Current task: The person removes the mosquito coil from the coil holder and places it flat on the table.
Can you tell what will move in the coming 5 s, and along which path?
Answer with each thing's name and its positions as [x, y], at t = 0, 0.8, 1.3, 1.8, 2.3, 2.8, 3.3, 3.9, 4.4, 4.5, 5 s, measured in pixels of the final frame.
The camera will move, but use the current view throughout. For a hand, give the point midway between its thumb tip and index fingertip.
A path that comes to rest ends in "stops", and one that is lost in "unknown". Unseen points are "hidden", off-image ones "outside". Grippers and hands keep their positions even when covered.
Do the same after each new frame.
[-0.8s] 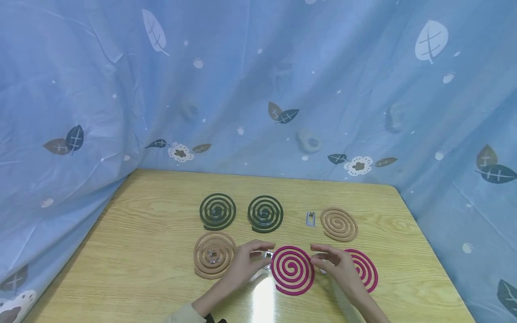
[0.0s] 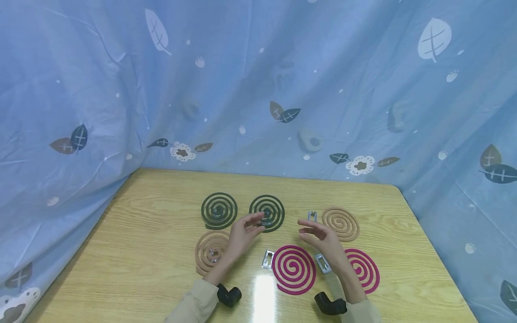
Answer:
dark green mosquito coil: [267, 213] [267, 213] [268, 213] [269, 211] [272, 210] [275, 212] [280, 217] [286, 219] [289, 221] stops
left hand: [265, 222] [258, 212] [256, 212] [256, 212] [258, 212] [261, 214] [266, 218] [272, 222] [275, 222] stops
right hand: [302, 230] [288, 217] [286, 213] [286, 212] [290, 212] [294, 216] [299, 221] [305, 224] [310, 225] stops

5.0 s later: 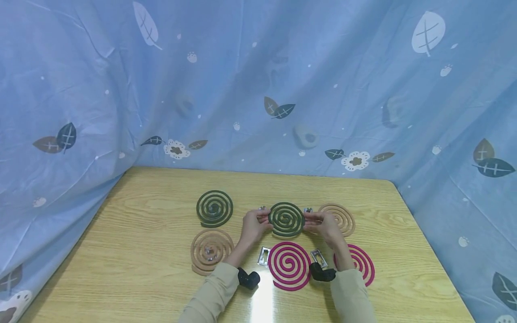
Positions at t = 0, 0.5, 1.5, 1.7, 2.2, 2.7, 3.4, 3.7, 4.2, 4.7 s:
left hand: [273, 221] [272, 221] [271, 218] [271, 218] [271, 217] [270, 217] [273, 217] [277, 216] [280, 228] [270, 242]
right hand: [306, 223] [305, 222] [303, 221] [303, 221] [303, 222] [302, 222] [302, 219] [303, 215] [296, 226] [286, 241]

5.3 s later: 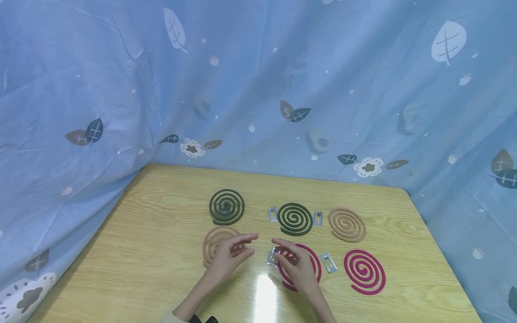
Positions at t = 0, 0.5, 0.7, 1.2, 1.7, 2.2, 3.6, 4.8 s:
tan mosquito coil: [223, 248] [223, 248] [223, 248] [223, 248] [223, 249] [221, 248] [234, 249] [251, 254]
left hand: [256, 245] [225, 243] [214, 244] [205, 247] [207, 247] [206, 245] [216, 252] [232, 254]
right hand: [274, 249] [259, 248] [254, 250] [247, 248] [240, 248] [239, 248] [253, 252] [271, 256]

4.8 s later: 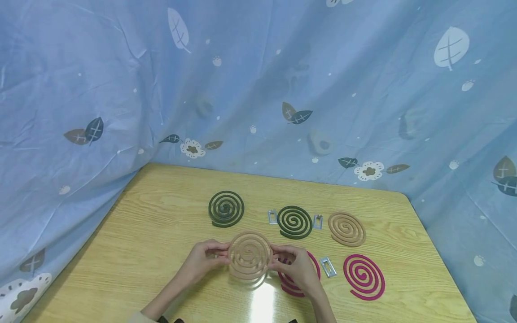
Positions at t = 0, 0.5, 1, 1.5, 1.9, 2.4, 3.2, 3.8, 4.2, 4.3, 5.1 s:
tan mosquito coil: [250, 257] [249, 262] [248, 265] [246, 270] [246, 267] [245, 264] stops
left hand: [231, 257] [230, 260] [229, 262] [228, 267] [229, 266] [229, 261] stops
right hand: [270, 259] [269, 264] [267, 269] [266, 275] [265, 273] [264, 270] stops

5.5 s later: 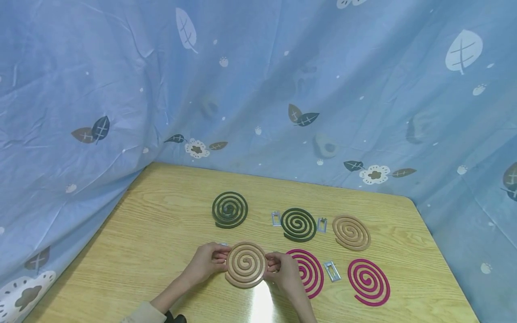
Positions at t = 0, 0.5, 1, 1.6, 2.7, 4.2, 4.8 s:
left hand: [230, 262] [230, 261] [232, 250] [226, 225] [214, 208] [217, 209] [220, 215]
right hand: [265, 270] [267, 269] [258, 249] [255, 230] [248, 213] [249, 212] [254, 217]

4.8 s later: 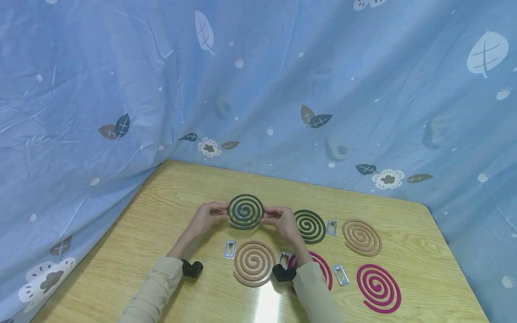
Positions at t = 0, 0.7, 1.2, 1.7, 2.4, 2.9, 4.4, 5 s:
dark green mosquito coil: [246, 212] [254, 217] [261, 217] [267, 218] [265, 220] [263, 220] [263, 215] [262, 215]
left hand: [229, 213] [238, 218] [246, 218] [252, 219] [250, 219] [249, 218] stops
right hand: [263, 216] [271, 224] [279, 224] [286, 225] [283, 227] [281, 227] [279, 222] [278, 222]

